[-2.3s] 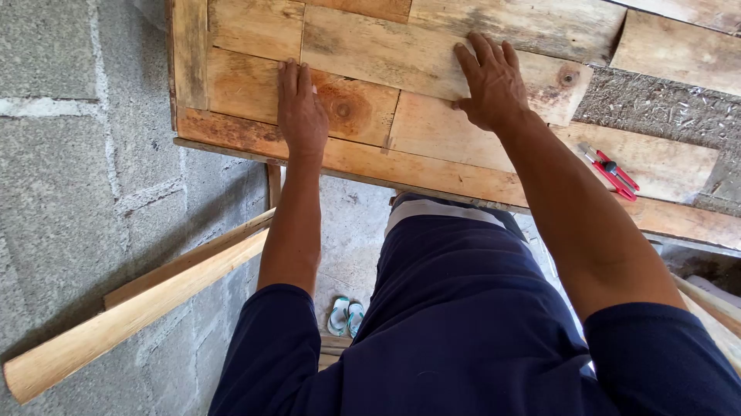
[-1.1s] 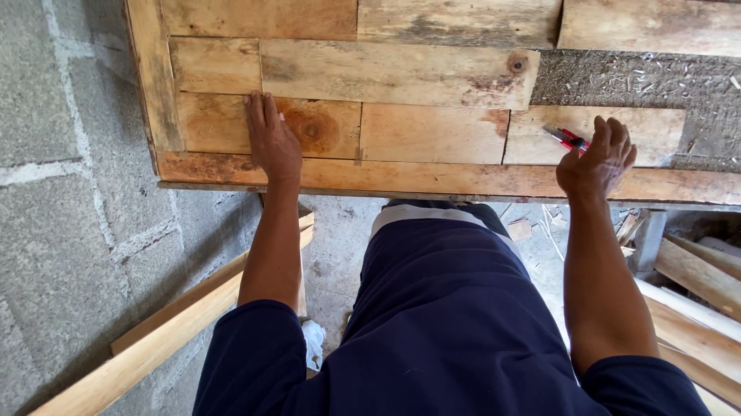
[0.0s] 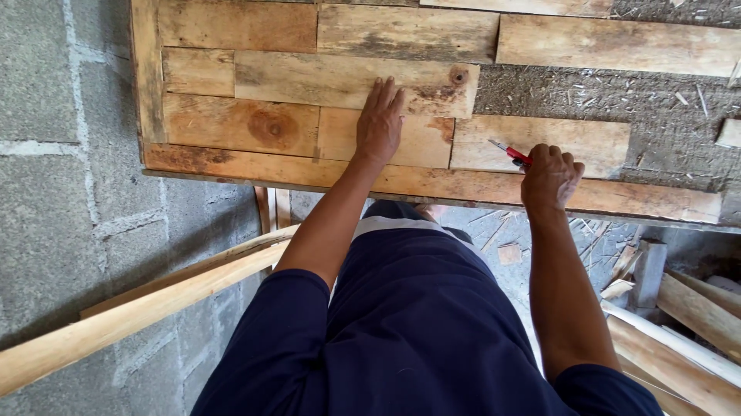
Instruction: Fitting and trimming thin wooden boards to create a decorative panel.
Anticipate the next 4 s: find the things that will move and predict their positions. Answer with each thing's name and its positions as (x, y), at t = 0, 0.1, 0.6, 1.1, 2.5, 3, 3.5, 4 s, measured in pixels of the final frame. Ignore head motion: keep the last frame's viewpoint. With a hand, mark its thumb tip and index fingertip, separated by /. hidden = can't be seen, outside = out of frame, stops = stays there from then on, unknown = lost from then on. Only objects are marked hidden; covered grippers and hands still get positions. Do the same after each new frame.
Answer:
red utility knife: (516, 155) (519, 157) (445, 130) (377, 93) (379, 97) (381, 97) (379, 94) (369, 91)
long pale thin wooden board: (330, 80) (330, 80) (337, 92) stops
left hand: (401, 117)/(401, 88) (403, 113)/(401, 83) (390, 117)/(390, 93) (383, 116)/(391, 96) (380, 114)/(388, 97) (379, 115)/(388, 96) (379, 119)/(388, 95) (383, 117)/(385, 90)
right hand: (524, 167)/(534, 161) (524, 171)/(535, 168) (451, 156)/(462, 140) (397, 128)/(410, 82) (395, 129)/(410, 87) (398, 128)/(411, 85) (398, 123)/(410, 85) (395, 116)/(403, 84)

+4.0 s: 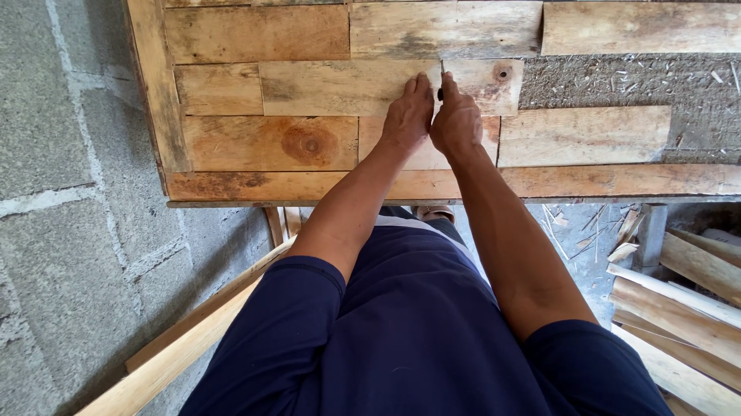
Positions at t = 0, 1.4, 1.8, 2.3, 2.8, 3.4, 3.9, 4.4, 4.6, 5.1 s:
red utility knife: (442, 86) (444, 89) (444, 100) (443, 118) (444, 132) (448, 81) (447, 81) (447, 79) (449, 80) (448, 90)
right hand: (441, 108)/(449, 75) (445, 110)/(446, 85) (446, 124)/(446, 93) (444, 142)/(445, 115) (444, 158)/(449, 125) (450, 108)/(458, 69) (452, 111)/(457, 70) (446, 101)/(451, 69) (455, 100)/(451, 71) (454, 110)/(450, 85)

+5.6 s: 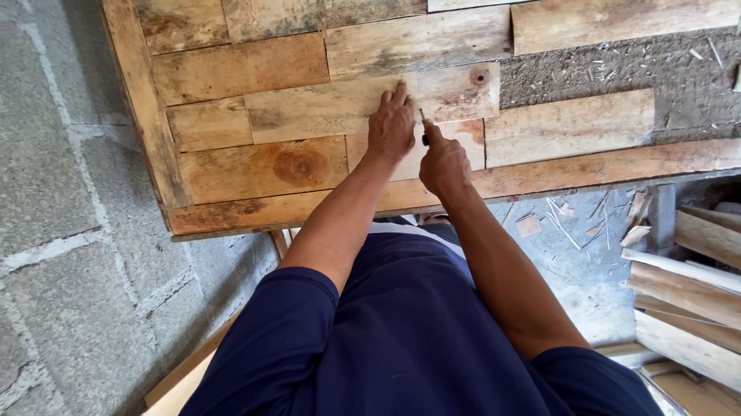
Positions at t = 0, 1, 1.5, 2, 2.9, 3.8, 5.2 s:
red utility knife: (425, 131) (428, 138) (418, 99) (417, 98) (415, 88) (411, 92) (419, 127)
long pale thin wooden board: (332, 109) (328, 108) (331, 112) (330, 112) (330, 105) (323, 98) (327, 87)
left hand: (405, 125)/(405, 100) (400, 116)/(403, 99) (398, 119)/(402, 103) (400, 113)/(402, 102) (399, 118)/(400, 99) (397, 112)/(398, 86) (400, 103)/(402, 75)
right hand: (430, 153)/(426, 123) (431, 158)/(433, 127) (425, 121)/(425, 87) (422, 125)/(424, 85) (414, 104)/(417, 78) (417, 116)/(412, 85) (420, 148)/(423, 117)

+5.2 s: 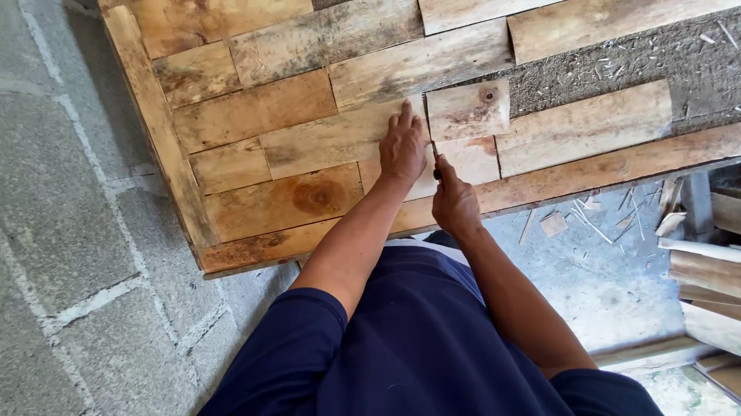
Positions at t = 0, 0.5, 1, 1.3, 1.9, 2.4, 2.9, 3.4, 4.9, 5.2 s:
red utility knife: (438, 165) (445, 172) (535, 89) (542, 89) (554, 89) (699, 122) (459, 134) (460, 112) (455, 108) (455, 107)
long pale thin wooden board: (345, 138) (344, 137) (351, 142) (351, 142) (354, 142) (355, 144) (355, 148) (358, 145) stops
short wooden offcut with a dark knot: (468, 111) (468, 111) (475, 112) (473, 115) (481, 120) (589, 141) stops
left hand: (415, 143)/(413, 117) (412, 141)/(415, 117) (426, 146)/(422, 121) (427, 145)/(421, 119) (419, 149)/(423, 123) (412, 145)/(420, 123) (317, 162)/(298, 155) (301, 173)/(279, 167) (285, 174)/(276, 166) (286, 172)/(277, 166)
right hand: (441, 184)/(440, 155) (447, 194)/(453, 169) (511, 112)/(526, 109) (509, 116)/(529, 112) (519, 119)/(536, 119) (645, 140)/(675, 136) (453, 154)/(455, 137) (446, 137)/(451, 129) (444, 131)/(454, 134) (443, 132)/(453, 135)

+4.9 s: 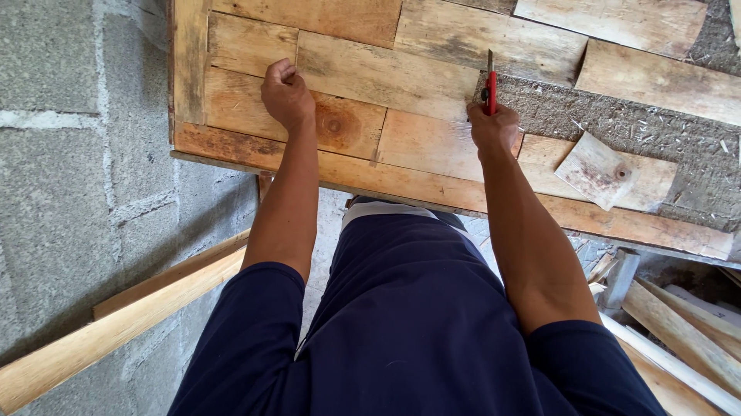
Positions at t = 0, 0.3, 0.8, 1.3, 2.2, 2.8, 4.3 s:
red utility knife: (491, 89) (492, 88) (492, 89) (493, 86) (510, 81) (406, 97) (463, 81)
left hand: (294, 75)/(288, 61) (296, 73)/(290, 61) (298, 72)/(289, 60) (297, 71)/(287, 59) (354, 98)/(320, 77) (324, 113)/(307, 75) (326, 119)/(317, 88)
right hand: (471, 107)/(476, 115) (469, 108)/(476, 116) (470, 108)/(476, 116) (471, 107)/(476, 114) (486, 99)/(485, 103) (413, 108)/(417, 96) (474, 89)/(467, 76)

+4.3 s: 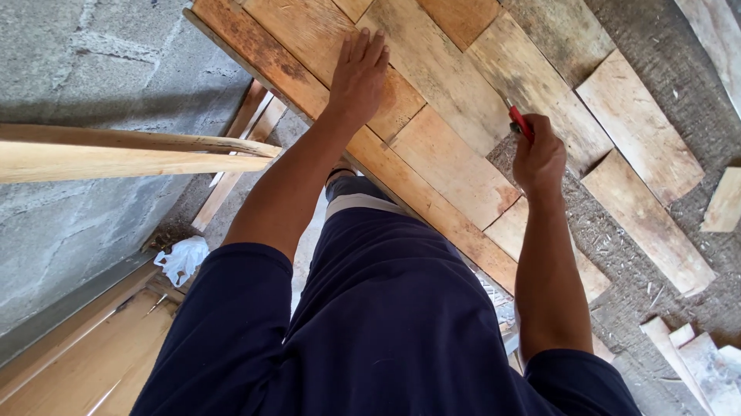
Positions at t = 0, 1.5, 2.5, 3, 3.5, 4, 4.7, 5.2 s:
red utility knife: (519, 121) (516, 175) (516, 171) (516, 170) (522, 168) (589, 87) (562, 54) (562, 55)
long pale thin wooden board: (438, 72) (438, 72) (440, 65) (437, 67) (440, 63) (466, 78) (457, 108) (460, 108)
left hand: (374, 78)/(384, 43) (384, 71)/(391, 37) (433, 81)/(444, 38) (420, 73)/(474, 60) (421, 83)/(487, 38) (458, 131)/(481, 36) (464, 124)/(484, 73) (469, 123)/(489, 73)
right hand: (522, 134)/(525, 120) (530, 182)/(520, 173) (534, 183)/(527, 172) (536, 188)/(528, 172) (543, 188)/(532, 172) (621, 103)/(611, 93) (587, 54)/(591, 57) (581, 70)/(584, 73)

